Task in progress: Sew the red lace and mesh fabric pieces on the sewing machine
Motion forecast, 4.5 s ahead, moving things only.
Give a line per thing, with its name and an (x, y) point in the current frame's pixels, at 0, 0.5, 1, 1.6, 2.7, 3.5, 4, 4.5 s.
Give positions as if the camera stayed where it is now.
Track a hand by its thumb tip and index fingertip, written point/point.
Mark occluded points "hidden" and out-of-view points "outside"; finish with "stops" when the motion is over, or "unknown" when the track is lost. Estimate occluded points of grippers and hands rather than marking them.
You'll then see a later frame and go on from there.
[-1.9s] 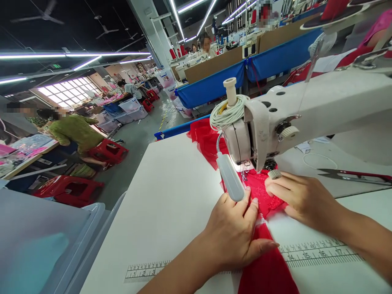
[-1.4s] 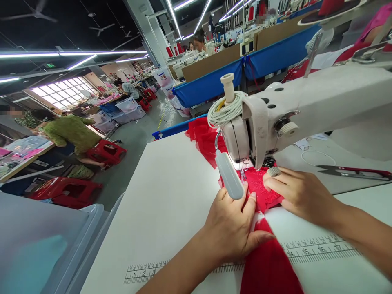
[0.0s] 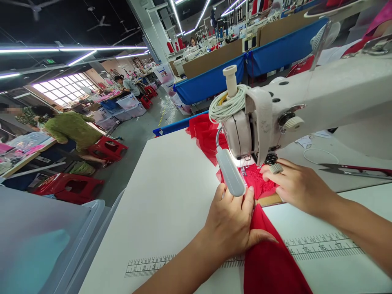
red lace and mesh fabric piece: (255, 181) (251, 176) (249, 172) (249, 171) stops
red lace and mesh fabric piece: (273, 258) (273, 258) (267, 259) (259, 256) (263, 244) (265, 242) (267, 241) (267, 239)
left hand: (286, 248)/(252, 189) (268, 215)/(250, 185) (244, 184)/(249, 188) (247, 186)/(252, 193) (287, 238)/(254, 192) (281, 225)/(251, 183) stops
right hand: (283, 180)/(269, 185) (274, 181)/(257, 179) (261, 187)/(252, 184) (257, 187)/(254, 185) (270, 186)/(262, 192) (268, 183)/(258, 184) (264, 186)/(254, 189) (260, 185)/(258, 190)

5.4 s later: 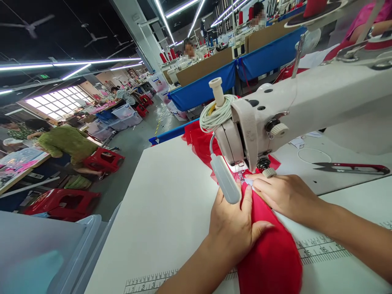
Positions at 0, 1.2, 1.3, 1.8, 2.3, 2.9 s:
red lace and mesh fabric piece: (246, 171) (207, 180) (209, 179) (209, 181) (208, 180) (208, 183)
red lace and mesh fabric piece: (268, 248) (265, 259) (265, 258) (265, 258) (265, 257) (266, 272)
left hand: (276, 222)/(251, 188) (200, 178)/(214, 178) (198, 179)/(214, 175) (198, 179)/(214, 175) (192, 180)/(202, 172) (218, 188)/(225, 186)

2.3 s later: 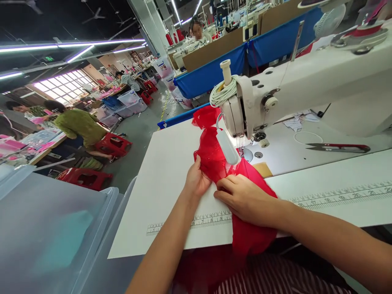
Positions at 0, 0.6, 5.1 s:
red lace and mesh fabric piece: (211, 155) (213, 152) (209, 140)
red lace and mesh fabric piece: (253, 208) (252, 215) (293, 195)
left hand: (198, 155)/(207, 148) (220, 155)/(226, 156) (286, 258)/(290, 251)
right hand: (227, 196)/(219, 198) (230, 172)/(240, 178) (306, 166)/(310, 174)

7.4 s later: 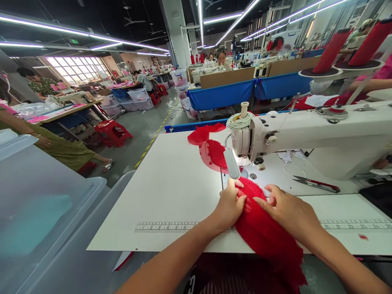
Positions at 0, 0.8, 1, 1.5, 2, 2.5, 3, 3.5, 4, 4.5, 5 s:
red lace and mesh fabric piece: (266, 227) (264, 222) (255, 212) (262, 218) (262, 217) (262, 218) (262, 217) (261, 215) (262, 210) stops
left hand: (242, 198)/(244, 192) (245, 192)/(235, 201) (230, 181)/(225, 184) (231, 184)/(237, 186) (226, 186)/(237, 182) (225, 183)/(235, 184) (225, 183)/(233, 183) (233, 185)/(237, 189) (253, 206)/(244, 186) (253, 210)/(243, 186) (248, 198)/(242, 189)
right hand: (257, 196)/(263, 195) (249, 190)/(239, 184) (251, 188)/(239, 183) (255, 187)/(240, 181) (256, 186)/(242, 183) (257, 185)/(242, 180) (256, 182)/(244, 180) (250, 188)/(245, 180) (265, 192)/(246, 188) (264, 191)/(248, 189) (258, 184)/(245, 181)

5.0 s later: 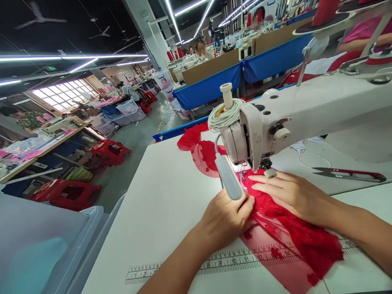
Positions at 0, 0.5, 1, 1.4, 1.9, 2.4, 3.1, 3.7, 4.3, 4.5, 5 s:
red lace and mesh fabric piece: (287, 233) (285, 231) (288, 229) (287, 227) (285, 228) (284, 225) (283, 221) (282, 221) (279, 220) (278, 219) (276, 218)
left hand: (261, 217)/(251, 201) (242, 199)/(245, 210) (264, 221)/(251, 191) (269, 230)/(252, 195) (268, 229)/(253, 195) (266, 227)/(252, 192) (262, 215)/(249, 193) (269, 229)/(250, 192) (264, 218)/(247, 187) (264, 219)/(248, 189) (265, 225)/(248, 191)
right hand: (271, 192)/(252, 189) (271, 202)/(252, 203) (274, 201)/(260, 212) (273, 198)/(261, 202) (273, 193)/(265, 203) (275, 190)/(266, 201) (275, 187)/(258, 196) (274, 187)/(258, 194) (270, 185)/(256, 192) (269, 185)/(258, 193) (273, 185)/(255, 190)

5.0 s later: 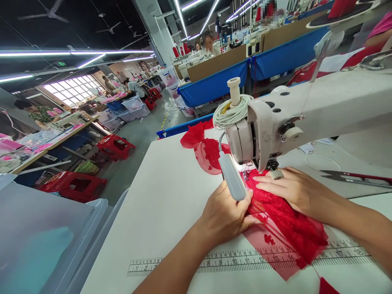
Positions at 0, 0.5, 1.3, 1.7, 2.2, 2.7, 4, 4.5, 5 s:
red lace and mesh fabric piece: (279, 220) (279, 223) (276, 212) (273, 209) (267, 211) (265, 187) (276, 181) (271, 196) (270, 207)
left hand: (268, 228)/(252, 191) (272, 228)/(255, 194) (262, 226)/(261, 237) (272, 223)/(267, 227) (247, 217)/(255, 209) (240, 189)/(239, 193) (251, 192)/(241, 193) (243, 189)/(242, 200) (249, 192)/(248, 198)
right hand: (277, 186)/(258, 191) (283, 191)/(258, 194) (310, 219)/(281, 216) (293, 207)/(267, 194) (281, 201)/(266, 199) (277, 188)/(278, 191) (286, 172)/(284, 178) (283, 192)/(274, 198) (271, 191)/(276, 204)

